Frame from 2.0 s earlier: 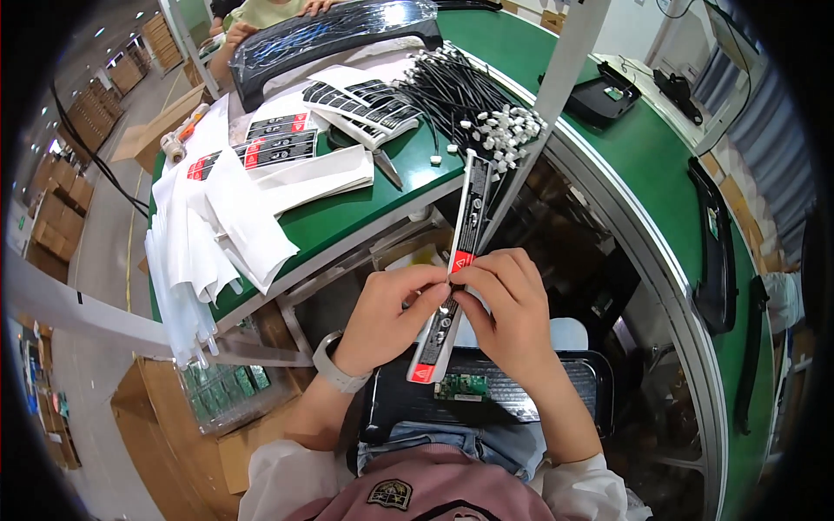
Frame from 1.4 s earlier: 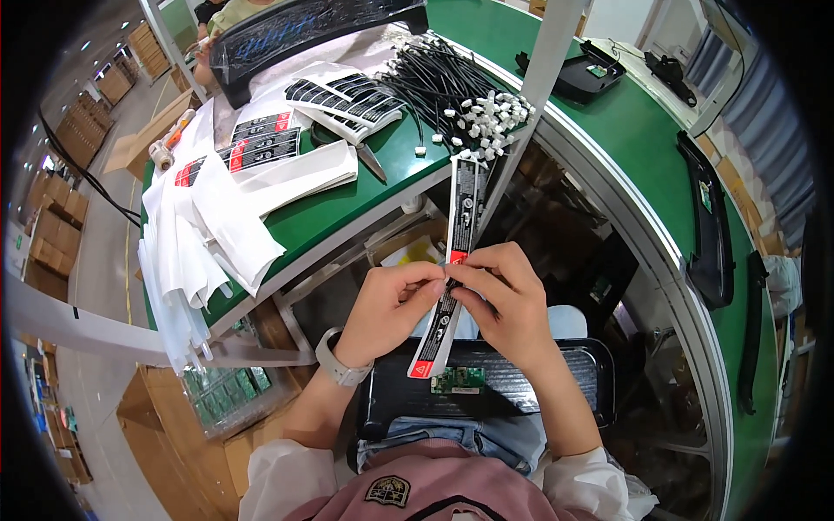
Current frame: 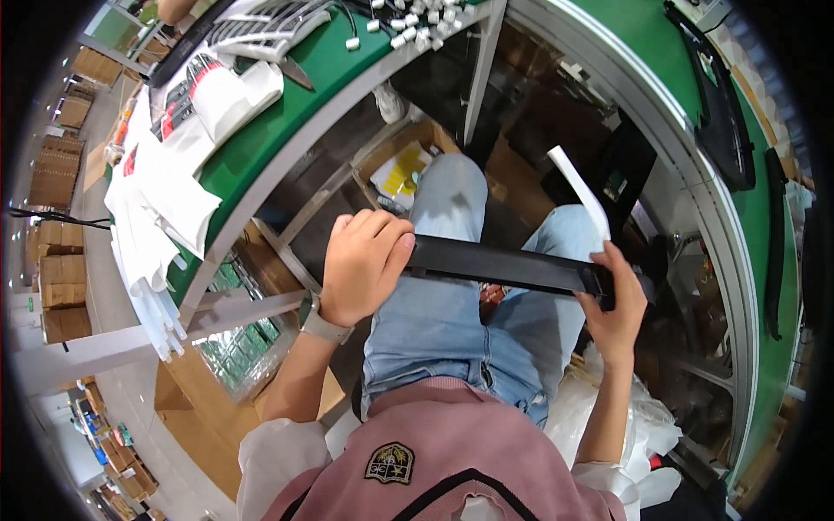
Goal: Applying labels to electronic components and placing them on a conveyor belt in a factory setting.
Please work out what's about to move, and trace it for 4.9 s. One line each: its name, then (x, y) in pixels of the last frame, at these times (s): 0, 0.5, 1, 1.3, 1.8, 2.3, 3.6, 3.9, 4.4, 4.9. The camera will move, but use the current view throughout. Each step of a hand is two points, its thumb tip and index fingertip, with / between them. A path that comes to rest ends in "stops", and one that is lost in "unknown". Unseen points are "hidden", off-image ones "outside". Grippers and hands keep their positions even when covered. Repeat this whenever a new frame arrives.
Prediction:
black plastic panel with circuit board: (489, 264) (459, 273) (457, 266) (459, 271) (461, 279) (468, 279) (468, 188) (592, 68) (642, 19) (642, 19)
black plastic panel with circuit board: (717, 102) (717, 102) hidden hidden hidden hidden (727, 35) hidden hidden (567, 229)
black and red warning label: (580, 193) (418, 267) (418, 275) (418, 278) (416, 285) (416, 282) hidden hidden hidden hidden
left hand: (409, 238)/(410, 233) (364, 257)/(375, 259) (384, 261)/(363, 271) (385, 264)/(365, 271) (381, 271)/(354, 278) (381, 271)/(337, 278) (307, 254)/(314, 236) (453, 77)/(465, 75) (697, 9)/(679, 29) (559, 263)/(572, 252)
right hand: (587, 291)/(605, 249) (479, 282)/(484, 279) (472, 280)/(478, 283) (469, 285)/(477, 287) (465, 287)/(474, 290) (464, 286)/(473, 288) (742, 59)/(755, 83) unknown

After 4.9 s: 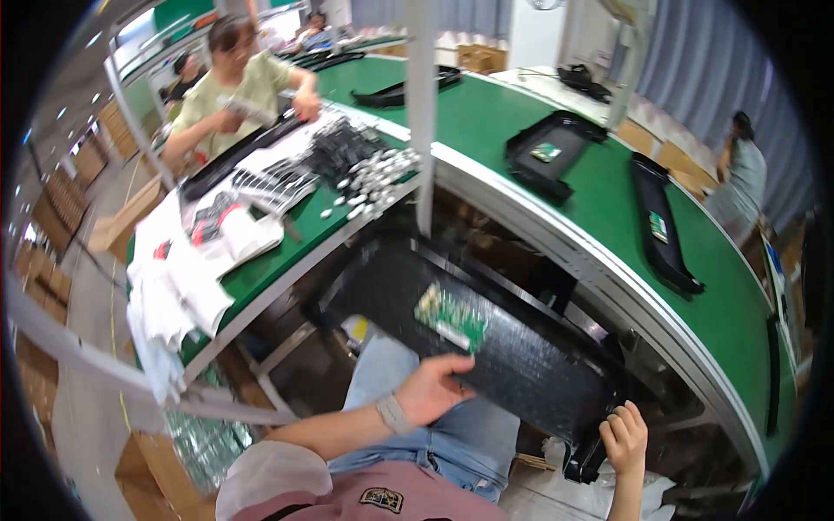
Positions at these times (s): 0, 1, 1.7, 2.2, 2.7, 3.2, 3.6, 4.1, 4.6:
black plastic panel with circuit board: (476, 336) (436, 392) (436, 392) (436, 392) (436, 392) (436, 392) (436, 392) (436, 392) (432, 382)
white backing sheet with labels: (238, 227) (245, 225) (293, 265) (334, 306) (356, 332) (361, 333) (340, 344) (229, 252) (228, 245)
black and red warning label: hidden hidden hidden hidden hidden hidden (344, 337) (438, 280) (495, 325)
left hand: (464, 357)/(477, 350) (279, 313)/(289, 308) (261, 264)/(264, 245) (335, 295)/(336, 290) (359, 310)/(356, 312) (367, 310)/(360, 319) (362, 301)/(360, 308) (211, 186)/(208, 197) (343, 310)/(338, 293)
right hand: (600, 431)/(603, 426) (248, 226)/(254, 202) (333, 327)/(333, 288) (368, 305)/(370, 288) (372, 323)/(361, 296) (380, 325)/(376, 313) (377, 327)/(375, 314) (464, 323)/(473, 294) (515, 366)/(503, 343)

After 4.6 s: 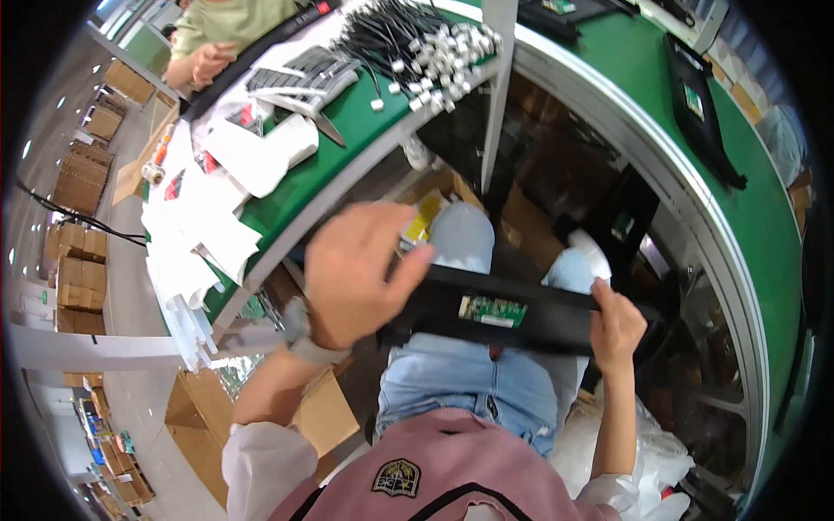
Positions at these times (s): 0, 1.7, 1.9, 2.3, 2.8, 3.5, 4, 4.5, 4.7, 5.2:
black plastic panel with circuit board: (508, 313) (506, 337) (512, 337) (514, 339) (522, 307) (496, 300) (508, 304) stops
black and red warning label: (589, 254) (453, 331) (452, 330) (452, 330) (454, 295) hidden hidden hidden hidden hidden
black cable with white connector: hidden hidden hidden hidden hidden (418, 48) (385, 147) (492, 289) (487, 305) (376, 282)
left hand: (412, 235)/(403, 210) (416, 325)/(396, 327) (416, 324)/(380, 328) (417, 323)/(378, 330) (425, 288)/(418, 277) (424, 251)/(421, 241) (276, 100)/(323, 82) (482, 291)/(471, 288) (480, 316)/(471, 306) (442, 300)/(445, 291)
right hand: (603, 306)/(599, 280) (500, 331)/(509, 330) (501, 329)/(510, 328) (499, 330)/(507, 327) (503, 318)/(490, 285) (427, 34)/(444, 39) (477, 202)/(476, 186) (505, 303)/(507, 274) (496, 314)/(506, 306) (467, 306)/(475, 302)

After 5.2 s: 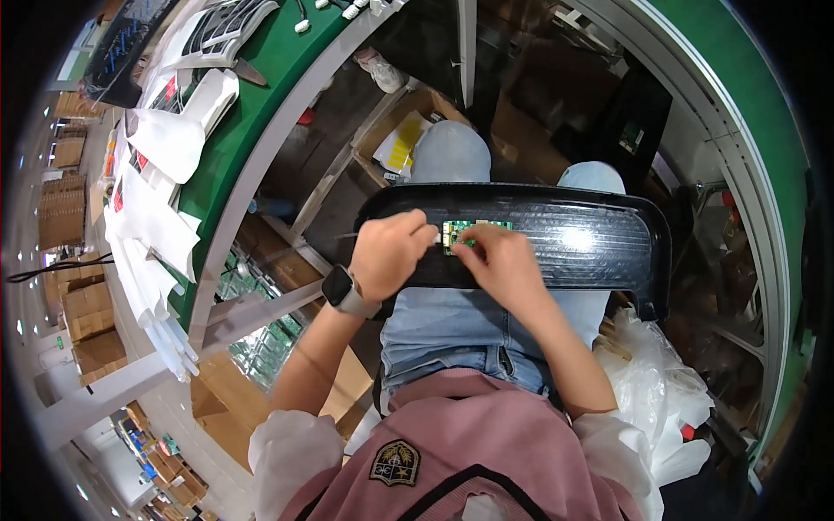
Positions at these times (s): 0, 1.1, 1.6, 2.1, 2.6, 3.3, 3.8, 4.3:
black plastic panel with circuit board: (508, 240) (508, 239) (521, 241) (603, 237) hidden hidden hidden hidden
black cable with white connector: (349, 236) (336, 191) (375, 147) hidden hidden hidden hidden hidden
left hand: (431, 243)/(433, 232) (431, 228)/(434, 220) (429, 227)/(437, 218) (259, 256)/(239, 242) (389, 206)/(379, 197) (424, 207)/(421, 203) (709, 205)/(663, 38) (396, 248)/(421, 220)
right hand: (461, 247)/(470, 240) (494, 227)/(500, 211) (547, 201)/(554, 189) (720, 320)/(720, 308) unknown

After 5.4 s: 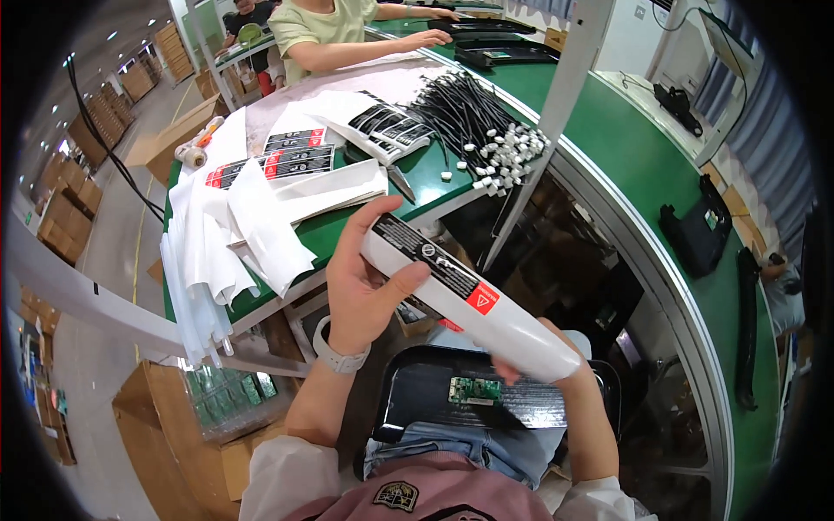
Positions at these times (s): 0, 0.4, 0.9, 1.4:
white backing sheet with labels: (472, 300) (492, 348) (496, 332) (513, 303)
left hand: (430, 270)/(396, 196) (511, 348)/(534, 259) (514, 309)/(522, 272) (509, 324)/(489, 309)
right hand: (516, 335)/(497, 333) (525, 304)/(520, 278) (533, 308)/(542, 292) (527, 319)/(533, 300)

